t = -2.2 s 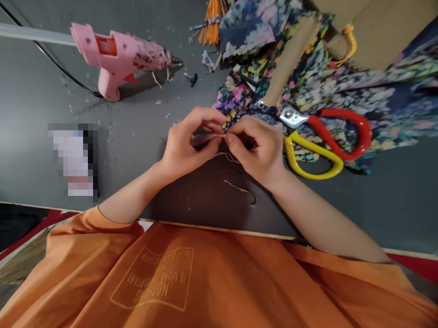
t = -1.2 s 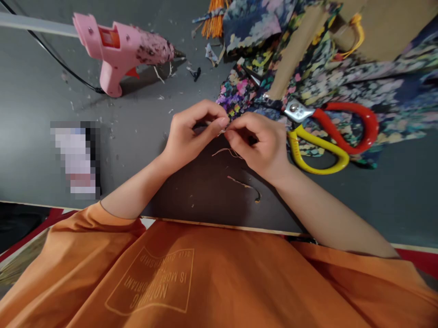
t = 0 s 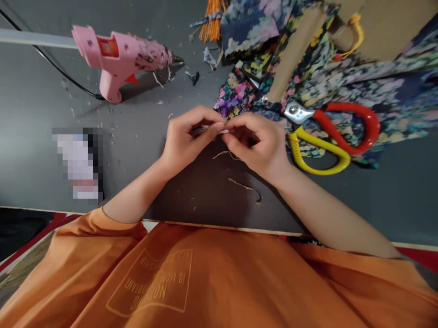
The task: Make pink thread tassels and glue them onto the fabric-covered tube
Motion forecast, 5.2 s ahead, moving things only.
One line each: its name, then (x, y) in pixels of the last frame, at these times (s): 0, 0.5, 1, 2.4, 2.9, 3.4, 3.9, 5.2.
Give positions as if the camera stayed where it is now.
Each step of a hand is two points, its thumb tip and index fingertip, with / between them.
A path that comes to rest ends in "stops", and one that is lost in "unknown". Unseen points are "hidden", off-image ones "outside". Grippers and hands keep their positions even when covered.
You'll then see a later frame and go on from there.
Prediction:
left hand: (225, 125)/(226, 127) (228, 124)/(228, 128) (229, 125)/(227, 129) (232, 139)/(234, 118) (232, 134)/(231, 115) (228, 126)/(227, 130) (228, 127)/(229, 130) (232, 133)/(233, 125)
right hand: (223, 134)/(221, 135) (225, 134)/(225, 138) (227, 133)/(227, 139) (226, 135)/(233, 144) (225, 134)/(227, 133) (223, 134)/(229, 137) (225, 134)/(228, 138) (228, 129)/(234, 138)

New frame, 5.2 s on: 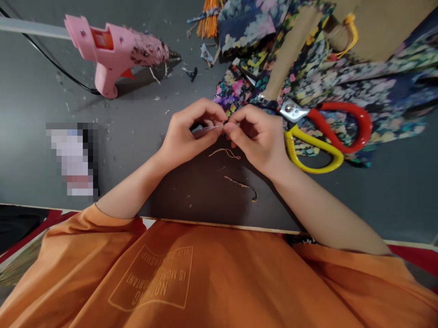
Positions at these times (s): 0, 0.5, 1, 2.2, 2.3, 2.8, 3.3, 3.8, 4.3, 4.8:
left hand: (228, 130)/(229, 122) (226, 126)/(225, 127) (224, 123)/(224, 126) (225, 131)/(226, 125) (226, 132)/(227, 124) (224, 129)/(225, 122) (222, 124)/(226, 121) (224, 127)/(227, 122) (224, 132)/(229, 121) (227, 132)/(223, 113)
right hand: (223, 126)/(230, 136) (219, 128)/(227, 133) (216, 133)/(227, 136) (218, 130)/(226, 133) (219, 129)/(226, 133) (220, 131)/(225, 133) (217, 131)/(227, 134) (218, 132)/(226, 136) (220, 132)/(226, 136) (222, 131)/(221, 126)

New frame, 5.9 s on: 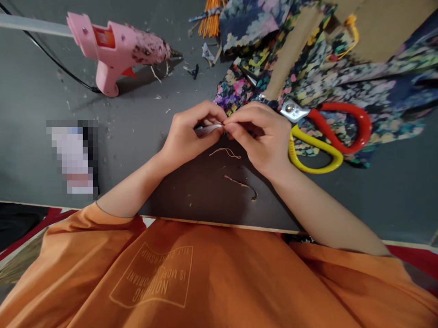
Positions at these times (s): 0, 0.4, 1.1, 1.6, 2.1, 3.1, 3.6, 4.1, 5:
left hand: (223, 129)/(225, 125) (220, 129)/(223, 131) (224, 128)/(220, 133) (227, 125)/(220, 130) (225, 119)/(218, 127) (225, 126)/(222, 127) (228, 126)/(220, 128) (221, 120)/(219, 127) (225, 124)/(222, 128)
right hand: (228, 123)/(221, 129) (225, 124)/(220, 129) (239, 119)/(226, 113) (227, 125)/(221, 128) (225, 125)/(219, 132) (226, 123)/(224, 132) (224, 124)/(218, 126) (222, 127)/(217, 124) (221, 130)/(218, 133)

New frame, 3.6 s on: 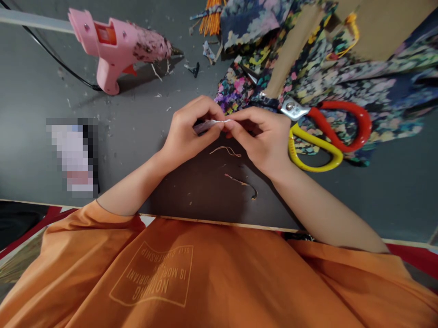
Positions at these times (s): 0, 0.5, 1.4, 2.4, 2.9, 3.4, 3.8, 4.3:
pink hot glue gun: (120, 46) (120, 46) (120, 46) (120, 46) (145, 64) (135, 87) (152, 115) (165, 121)
left hand: (229, 123)/(221, 126) (222, 117)/(219, 124) (226, 121)/(223, 126) (104, 92)/(106, 90) (153, 82)/(132, 74) (163, 107)/(134, 77) (163, 116)/(151, 117) (172, 122)/(162, 120)
right hand: (225, 122)/(219, 124) (223, 124)/(217, 122) (222, 127)/(218, 131) (230, 123)/(227, 128) (232, 120)/(229, 126) (233, 114)/(232, 122) (231, 116)/(230, 122) (229, 119)/(225, 126)

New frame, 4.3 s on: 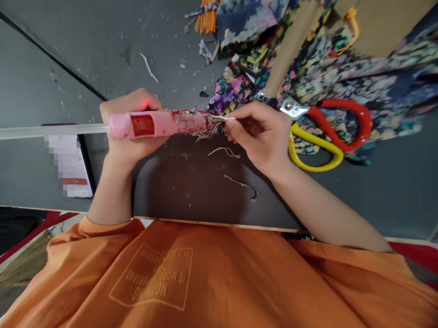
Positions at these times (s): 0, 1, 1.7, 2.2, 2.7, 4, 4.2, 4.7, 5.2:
pink thread tassel: (214, 126) (211, 130) (212, 128) (210, 125) (210, 124) (218, 126) (220, 126) stops
pink hot glue gun: (161, 124) (164, 124) (162, 123) (132, 83) hidden (120, 42) stops
left hand: (169, 124)/(159, 122) (173, 123)/(160, 123) (171, 123)/(158, 124) (151, 90)/(134, 77) unknown
right hand: (227, 120)/(223, 127) (224, 121)/(220, 129) (227, 121)/(222, 128) (228, 120)/(225, 126) (229, 119)/(226, 125) (223, 126)/(221, 133) (222, 127)/(220, 134) (224, 125)/(220, 135) (222, 126)/(222, 137)

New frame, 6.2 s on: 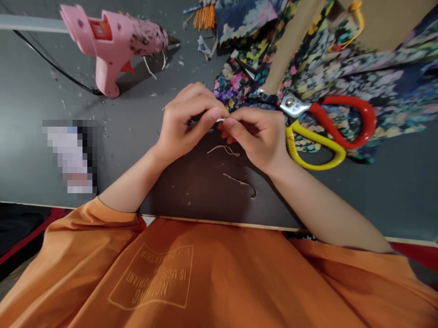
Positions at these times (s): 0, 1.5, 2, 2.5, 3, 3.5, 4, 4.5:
pink thread tassel: (218, 120) (212, 109) (214, 109) (212, 112) (216, 117) (215, 118) (214, 122) (215, 122)
left hand: (224, 114)/(228, 120) (224, 127)/(238, 115) (221, 125)/(235, 115) (224, 121)/(224, 109) (223, 121)/(223, 119) (224, 122)/(223, 119) (226, 124)/(228, 119) (225, 125)/(225, 122)
right hand: (222, 120)/(221, 136) (232, 111)/(228, 117) (235, 110)/(230, 116) (229, 119)/(222, 117) (240, 115)/(231, 116) (230, 121)/(227, 120) (228, 122)/(223, 126) (229, 121)/(223, 128)

